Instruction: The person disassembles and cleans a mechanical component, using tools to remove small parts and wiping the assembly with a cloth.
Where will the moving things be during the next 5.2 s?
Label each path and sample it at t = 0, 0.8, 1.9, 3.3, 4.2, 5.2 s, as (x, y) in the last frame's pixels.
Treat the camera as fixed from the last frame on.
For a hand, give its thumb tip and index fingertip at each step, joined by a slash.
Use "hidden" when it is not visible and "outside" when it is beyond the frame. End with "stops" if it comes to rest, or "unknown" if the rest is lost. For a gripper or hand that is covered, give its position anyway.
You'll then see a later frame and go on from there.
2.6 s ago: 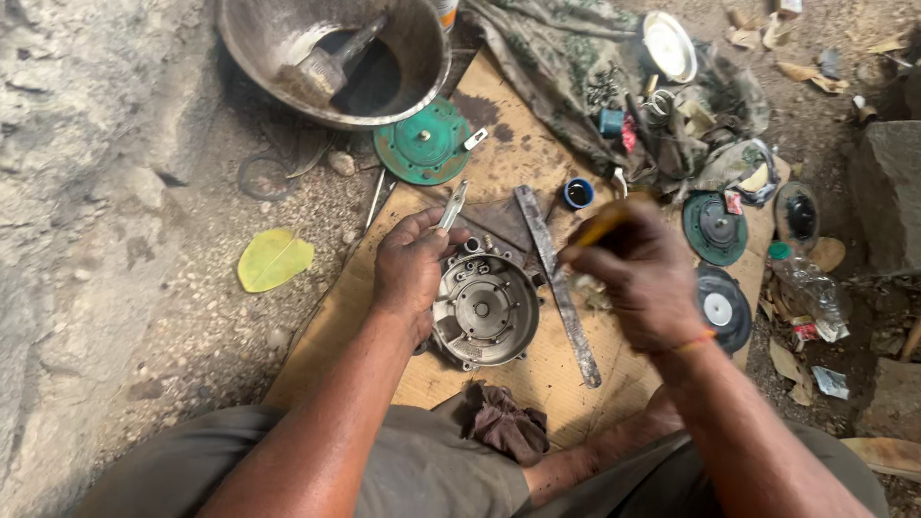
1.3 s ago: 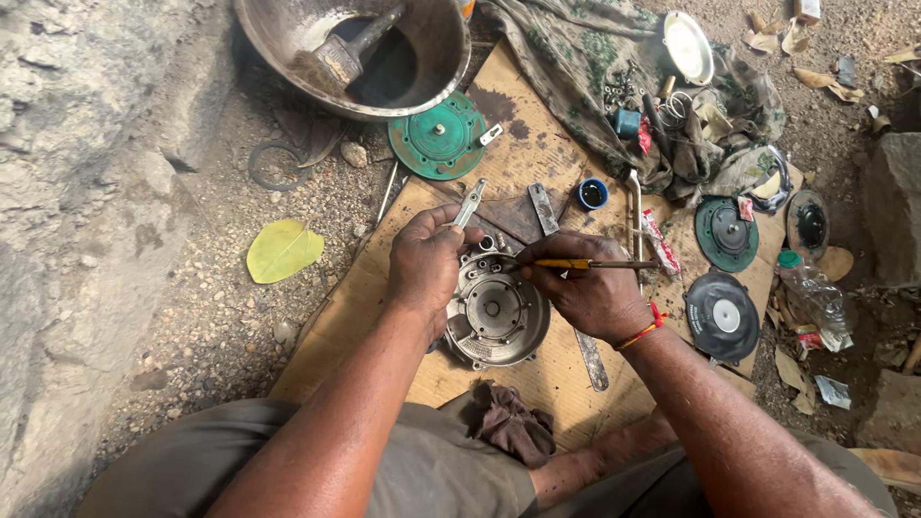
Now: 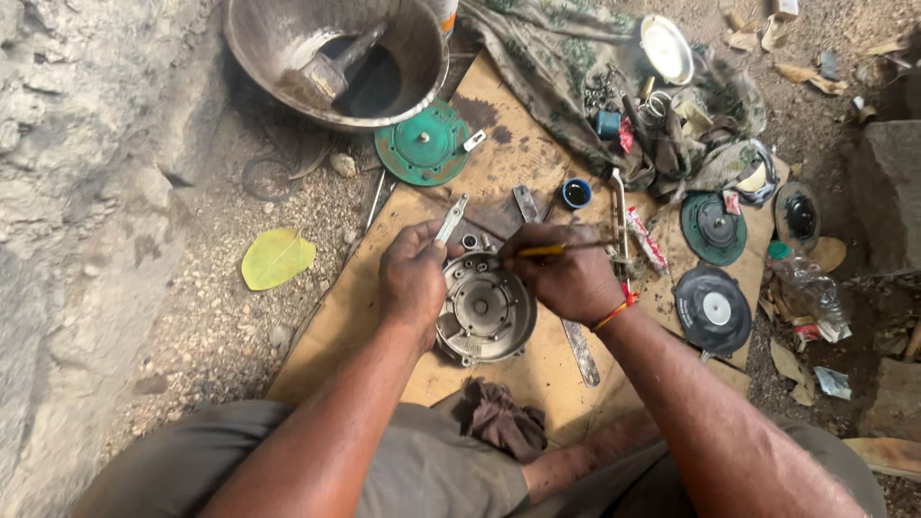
round metal housing: (482, 305) (481, 306) (480, 307) (481, 309) (506, 243) (463, 289)
yellow-handled screwdriver: (554, 249) (556, 240) (552, 246) (611, 224) (611, 229) (541, 240)
small flat metal lever: (452, 220) (453, 221) (455, 223) (432, 218) (455, 203) (432, 215)
left hand: (439, 245)/(449, 227) (442, 241)/(450, 224) (440, 247)/(447, 233) (420, 247)/(428, 224) (440, 225)/(446, 205) (408, 233)/(416, 217)
right hand: (511, 262)/(510, 257) (509, 255)/(511, 252) (502, 262)/(506, 257) (575, 244)/(562, 246) (590, 230)/(578, 240) (533, 252)/(537, 253)

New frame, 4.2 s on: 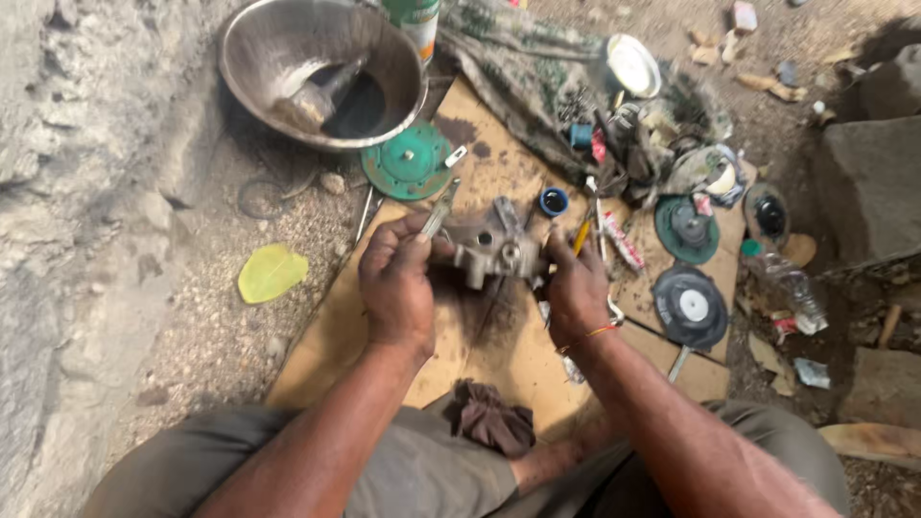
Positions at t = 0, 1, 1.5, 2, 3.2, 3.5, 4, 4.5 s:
round metal housing: (486, 252) (451, 298) (459, 301) (459, 297) (449, 294) stops
yellow-handled screwdriver: (583, 233) (521, 247) (543, 243) (521, 272) (486, 293) (495, 313) (495, 293) (502, 290)
small flat metal lever: (436, 217) (418, 231) stops
left hand: (423, 239)/(427, 220) (396, 248)/(403, 234) (406, 246)/(411, 237) stops
right hand: (564, 236)/(555, 245) (513, 259)/(518, 260) (517, 238)/(512, 248) (478, 259)/(471, 258) (463, 296)/(452, 277) (465, 303)/(451, 285) (465, 288)/(458, 267) (466, 279)/(458, 262)

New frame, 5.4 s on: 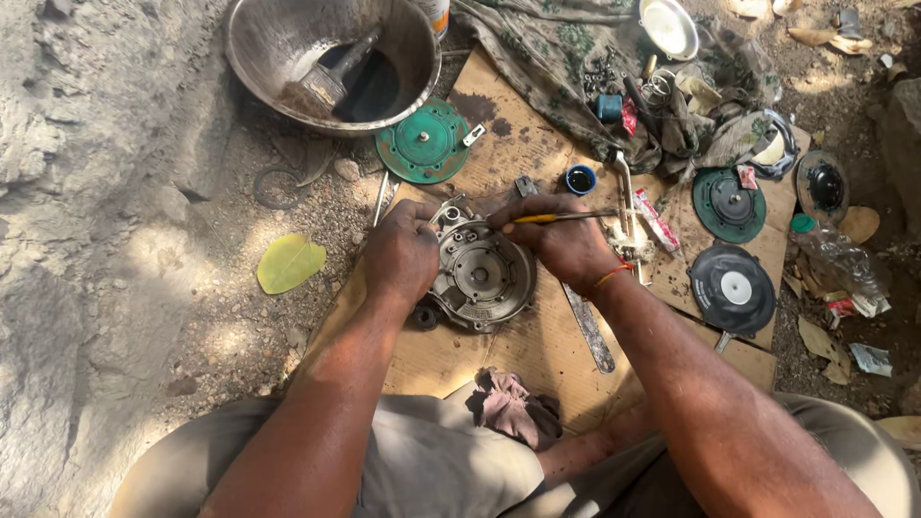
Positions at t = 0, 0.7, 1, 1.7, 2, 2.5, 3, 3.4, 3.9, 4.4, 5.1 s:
round metal housing: (478, 273) (477, 275) (473, 275) (466, 265) (459, 269) (459, 264) (460, 265) (457, 259) (461, 263) (460, 265) (458, 271)
yellow-handled screwdriver: (544, 219) (544, 217) (522, 240) (510, 277) (516, 280) (513, 264) (515, 268) (501, 273) (514, 260) stops
right hand: (507, 234)/(494, 225) (502, 235)/(491, 228) (490, 254)/(479, 245) (483, 274)/(474, 264) (483, 291)/(476, 263) (480, 269)/(475, 255) (481, 263)/(477, 248) (473, 262)/(470, 237) (484, 261)/(474, 246) stops

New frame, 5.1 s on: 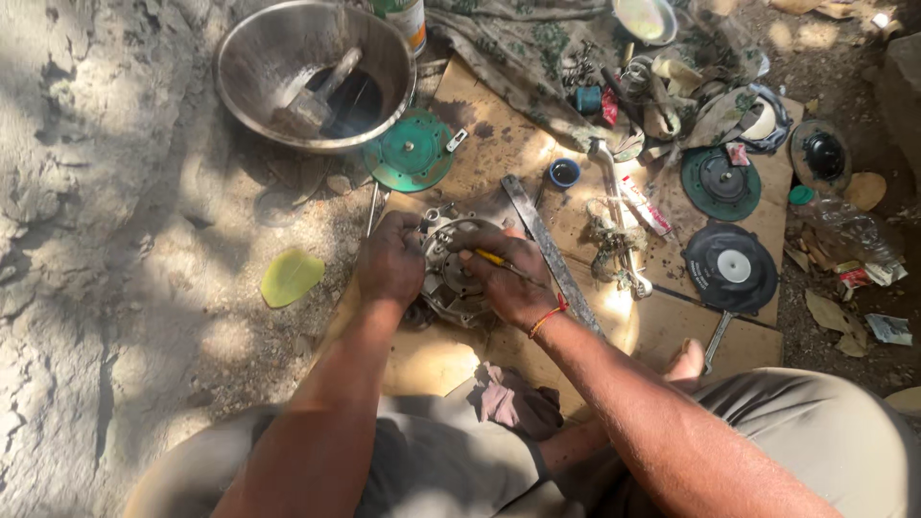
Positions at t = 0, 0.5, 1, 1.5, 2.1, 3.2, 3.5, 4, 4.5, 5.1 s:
round metal housing: (450, 273) (464, 269) (459, 265) (472, 267) (456, 262) (457, 250) (460, 255) (457, 255) (457, 261) (454, 262)
yellow-handled screwdriver: (498, 262) (520, 242) (521, 227) (537, 236) hidden hidden hidden hidden hidden hidden
right hand: (466, 259)/(458, 247) (476, 239)/(475, 235) (492, 299)/(499, 176) (529, 237)/(515, 213) (486, 283)/(466, 252) (461, 275)/(460, 269) (466, 275)/(462, 268) (478, 267)/(473, 260) (474, 271)/(468, 253) (477, 265)/(464, 250)

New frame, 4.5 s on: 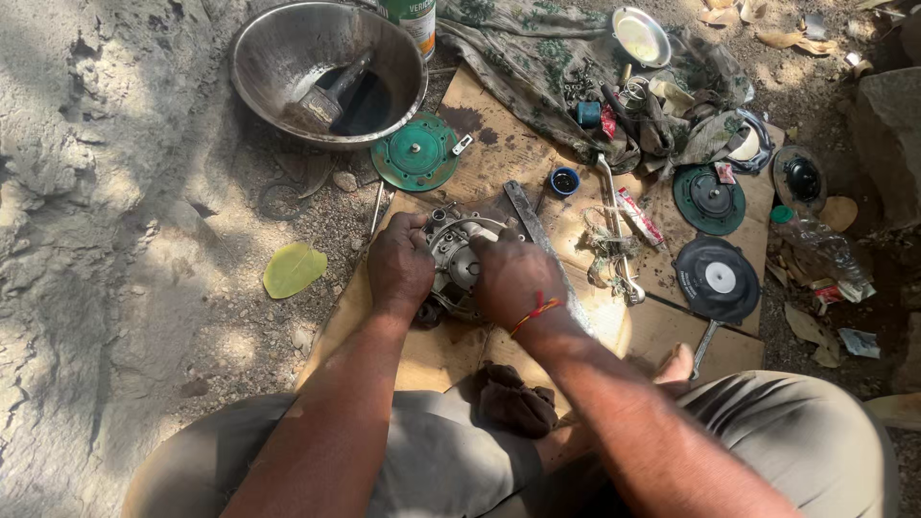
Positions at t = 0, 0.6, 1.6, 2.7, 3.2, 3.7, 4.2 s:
round metal housing: (460, 265) (458, 266) (477, 272) (477, 285) (481, 278) (486, 268) (492, 268)
brown cloth rag: (515, 400) (515, 400) (515, 400) (515, 400) (537, 344) (467, 301) (468, 297)
left hand: (416, 234)/(419, 224) (414, 234)/(420, 222) (402, 232)/(409, 217) (392, 241)/(401, 217) (416, 235)/(428, 228) (432, 241)/(433, 234) (423, 239)/(426, 228)
right hand: (481, 273)/(474, 256) (483, 267)/(470, 253) (512, 279)/(529, 257) (512, 292)/(556, 306) (522, 327)/(499, 324) (454, 302)/(456, 278) (445, 315)/(445, 304)

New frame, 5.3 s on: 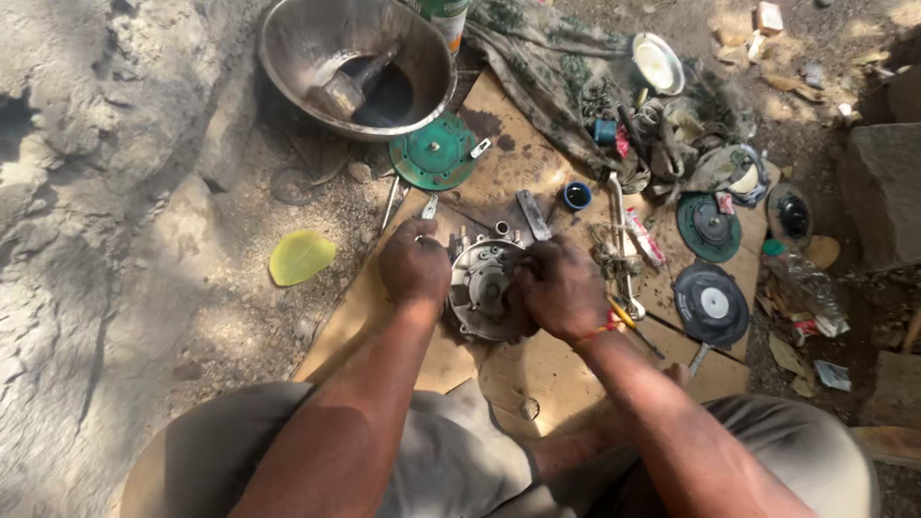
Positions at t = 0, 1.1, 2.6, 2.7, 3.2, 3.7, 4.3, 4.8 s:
round metal housing: (486, 286) (477, 249) (486, 279) (478, 273) (476, 271) (489, 271) (489, 258) (492, 278)
small flat metal lever: (429, 209) (441, 205) (440, 214) (440, 213) (439, 213) (438, 207) (544, 252) (511, 280)
brown cloth rag: (524, 295) (477, 277) (515, 263) (491, 264) (494, 280) (489, 314) (518, 419) (518, 419)
left hand: (426, 236)/(432, 223) (436, 237)/(442, 228) (434, 246)/(440, 234) (433, 244)/(441, 231) (433, 242)/(441, 232) (428, 237)/(437, 226) (537, 281)/(537, 277) (465, 221)/(461, 215)
right hand: (520, 271)/(519, 261) (476, 262)/(469, 235) (512, 248)/(505, 243) (498, 266)/(492, 247) (486, 270)/(495, 245) (484, 316)/(488, 309) (545, 260)/(538, 268) (516, 284)/(519, 267)

